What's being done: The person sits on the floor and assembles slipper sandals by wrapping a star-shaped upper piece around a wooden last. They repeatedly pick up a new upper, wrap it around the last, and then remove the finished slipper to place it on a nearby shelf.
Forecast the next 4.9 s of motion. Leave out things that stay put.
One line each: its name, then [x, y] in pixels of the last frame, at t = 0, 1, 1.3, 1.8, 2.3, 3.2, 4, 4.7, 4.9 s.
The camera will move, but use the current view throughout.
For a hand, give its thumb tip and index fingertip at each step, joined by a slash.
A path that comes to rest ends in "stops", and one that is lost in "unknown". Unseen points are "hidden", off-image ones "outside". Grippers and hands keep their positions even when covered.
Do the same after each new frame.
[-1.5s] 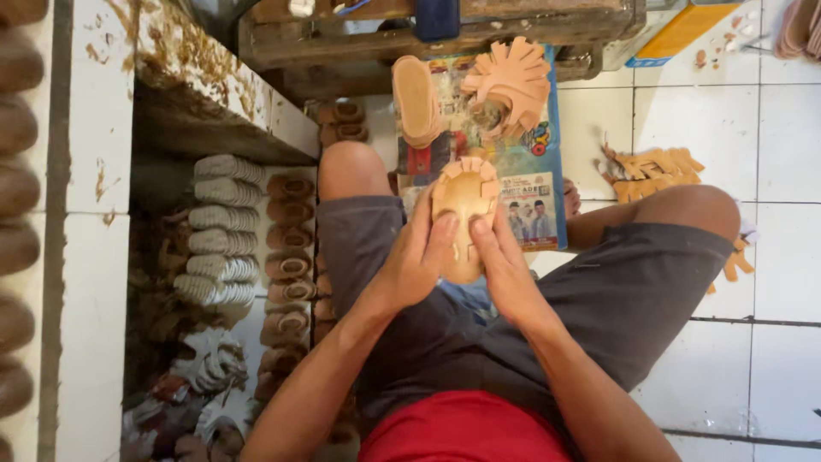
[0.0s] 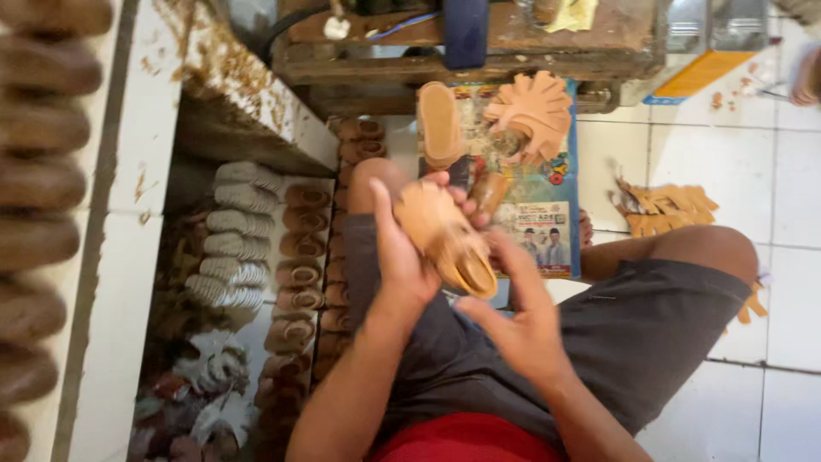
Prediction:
tan sandal on a wooden last: [445, 239] [438, 236] [438, 235] [442, 234] [446, 261] [300, 238] [273, 394] outside hidden
left hand: [369, 181]/[443, 180] [395, 186]/[450, 197] [397, 181]/[453, 193] [361, 178]/[440, 172] [384, 192]/[445, 215] [304, 256]/[290, 217] [256, 391]/[263, 385] outside [298, 461]/outside
right hand: [467, 297]/[500, 231] [463, 286]/[475, 257] [458, 291]/[470, 261] [455, 287]/[475, 256] [467, 301]/[499, 278] [459, 247]/[457, 226] [479, 232]/[475, 224] [515, 221]/[521, 211] [496, 239]/[501, 224]

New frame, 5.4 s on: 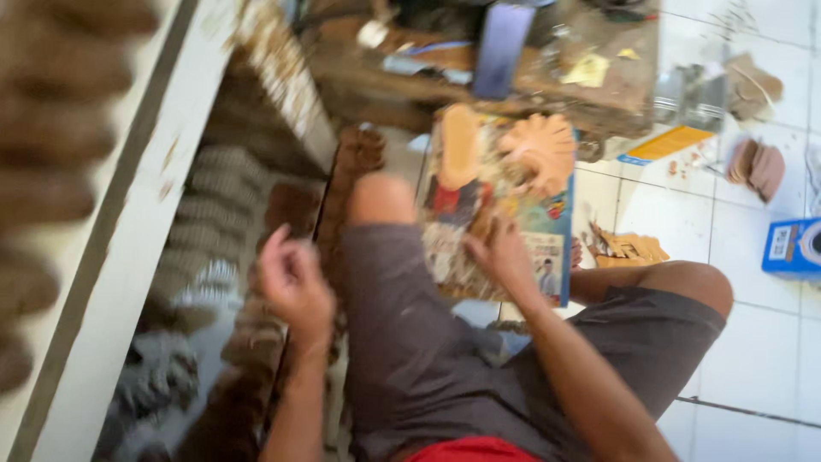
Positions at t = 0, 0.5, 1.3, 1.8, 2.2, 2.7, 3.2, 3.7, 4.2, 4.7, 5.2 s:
brown wooden shoe last: [484, 226] [497, 213] [509, 204] [547, 252] [548, 257] [520, 241] [543, 224] [548, 182] [535, 183] [568, 265] [559, 269]
tan oval insole: [459, 142] [464, 133] [478, 184] [525, 209] [528, 211] [506, 195] hidden hidden hidden [549, 210] hidden
tan star-shaped upper piece: [541, 150] [541, 150] [541, 150] [541, 150] [541, 150] [541, 150] [536, 146] [592, 100] [583, 244] [618, 275] [606, 278]
left hand: [301, 235]/[281, 215] [473, 135]/[453, 114] [487, 222]/[475, 193] [583, 303]/[534, 199] [580, 314]/[536, 198] [541, 281]/[499, 192] [571, 253]/[538, 187] [580, 199]/[555, 142] [557, 209]/[509, 140] [608, 334]/[558, 202] [592, 323]/[549, 205]
right hand: [450, 224]/[498, 180] [472, 236]/[504, 182] [513, 238]/[540, 197] [539, 301]/[574, 267] [544, 306]/[582, 277] [529, 291]/[561, 253] [532, 133]/[547, 111] [610, 71]/[601, 79] [610, 255]/[625, 230] [568, 310]/[612, 284] [550, 318]/[601, 292]

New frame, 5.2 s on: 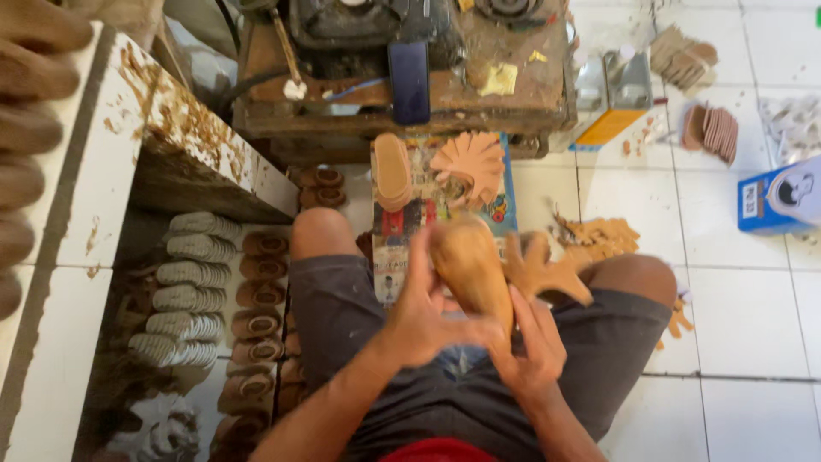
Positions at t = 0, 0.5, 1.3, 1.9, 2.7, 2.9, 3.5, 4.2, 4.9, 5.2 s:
brown wooden shoe last: [472, 275] [455, 326] [451, 419] outside outside outside outside outside outside outside
tan star-shaped upper piece: [541, 272] [450, 279] [439, 385] [431, 428] [437, 418] [436, 420] [437, 419] [434, 419] [422, 439] [405, 448]
left hand: [488, 322]/[445, 218] [469, 344]/[452, 254] outside/[460, 354] outside/[440, 387] [436, 439]/[438, 405] [436, 440]/[438, 405] [434, 437]/[438, 405] [435, 447]/[438, 408] outside/[413, 422] outside/[390, 427]
right hand: [480, 321]/[515, 289] [496, 308]/[489, 290] [463, 394]/[459, 369] [454, 445]/[450, 414] [455, 453]/[450, 424] [457, 455]/[452, 425] [459, 456]/[451, 423] [455, 454]/[446, 425] outside/[438, 408] outside

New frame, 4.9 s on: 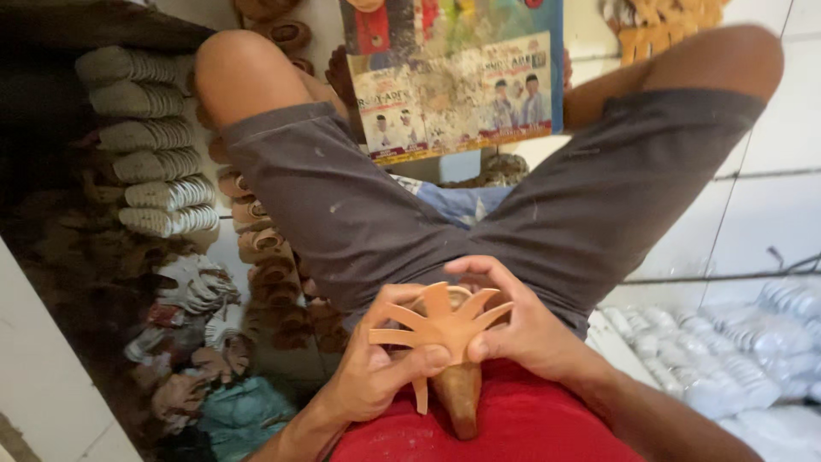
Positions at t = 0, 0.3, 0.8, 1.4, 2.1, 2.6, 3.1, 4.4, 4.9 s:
brown wooden shoe last: [457, 380] [443, 380] [433, 383] [428, 392] [464, 380] [487, 376] [516, 370] [510, 369] [475, 368]
tan oval insole: hidden [425, 299] [420, 305] [421, 320] hidden hidden hidden [532, 298] [485, 281]
tan star-shaped upper piece: [443, 334] [422, 338] [409, 342] [399, 356] [453, 331] [493, 327] [527, 329] [527, 337] [478, 325]
left hand: [438, 357]/[431, 299] [416, 358]/[407, 305] [399, 361]/[398, 305] [390, 380]/[381, 311] [444, 354]/[436, 314] [476, 360]/[472, 290] [462, 319]/[475, 323] [483, 322]/[492, 312] [449, 354]/[451, 253]
right hand: [475, 352]/[457, 281] [463, 342]/[466, 332] [468, 332]/[459, 335] [448, 341]/[441, 344] [496, 349]/[476, 254] [518, 345]/[495, 302] [561, 333]/[532, 295] [570, 346]/[534, 303] [498, 350]/[493, 257]

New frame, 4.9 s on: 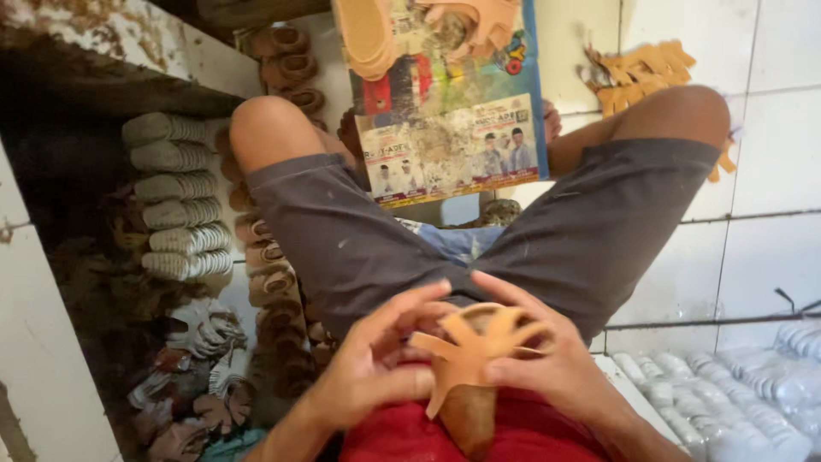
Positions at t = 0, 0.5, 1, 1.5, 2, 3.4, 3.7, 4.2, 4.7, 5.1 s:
brown wooden shoe last: [470, 395] [463, 409] [465, 411] [469, 415] [466, 418] [463, 418] [444, 410] [443, 414] [445, 415] [447, 405]
tan oval insole: [477, 309] hidden hidden hidden hidden [450, 363] [424, 338] [423, 346] hidden hidden
tan star-shaped upper piece: [472, 352] [475, 365] [479, 369] [482, 376] [478, 384] [470, 391] [431, 378] [429, 386] [442, 387] [447, 374]
left hand: [441, 376]/[444, 282] [463, 362]/[463, 326] [467, 368]/[463, 330] [476, 382]/[469, 340] [468, 393]/[463, 344] [461, 410]/[446, 353] [405, 380]/[406, 336] [402, 392]/[404, 347] [422, 402]/[421, 349] [431, 377]/[430, 328]
right hand: [492, 379]/[486, 289] [498, 322]/[503, 310] [500, 326]/[509, 324] [481, 325]/[495, 334] [494, 332]/[480, 305] [514, 389]/[464, 350] [467, 360]/[446, 323] [448, 337]/[445, 345] [466, 348]/[393, 303] [473, 324]/[472, 325]

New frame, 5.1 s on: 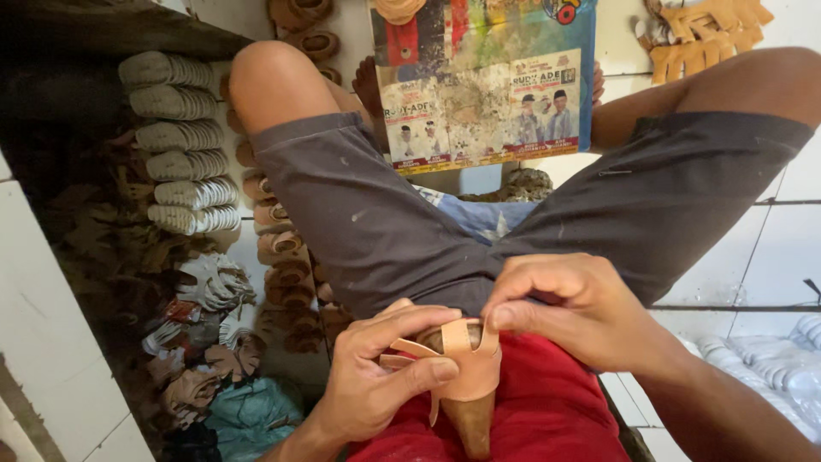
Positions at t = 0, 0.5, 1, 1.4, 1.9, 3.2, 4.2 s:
brown wooden shoe last: [467, 400] [473, 409] [483, 422] [496, 402] [512, 413] [512, 429] [525, 200]
tan star-shaped upper piece: [468, 367] [480, 382] [498, 385] [498, 359] [510, 377] [510, 408] [556, 142]
left hand: [451, 370]/[453, 317] [463, 394]/[468, 333] [477, 392]/[483, 332] [494, 360]/[469, 313] [486, 349]/[504, 323] [494, 387]/[543, 373] [515, 114]/[542, 89]
right hand: [500, 317]/[497, 316] [503, 337]/[504, 343] [518, 356]/[484, 244] [521, 370]/[506, 297] [551, 386]/[529, 325] [545, 438]/[526, 293] [531, 197]/[504, 204]

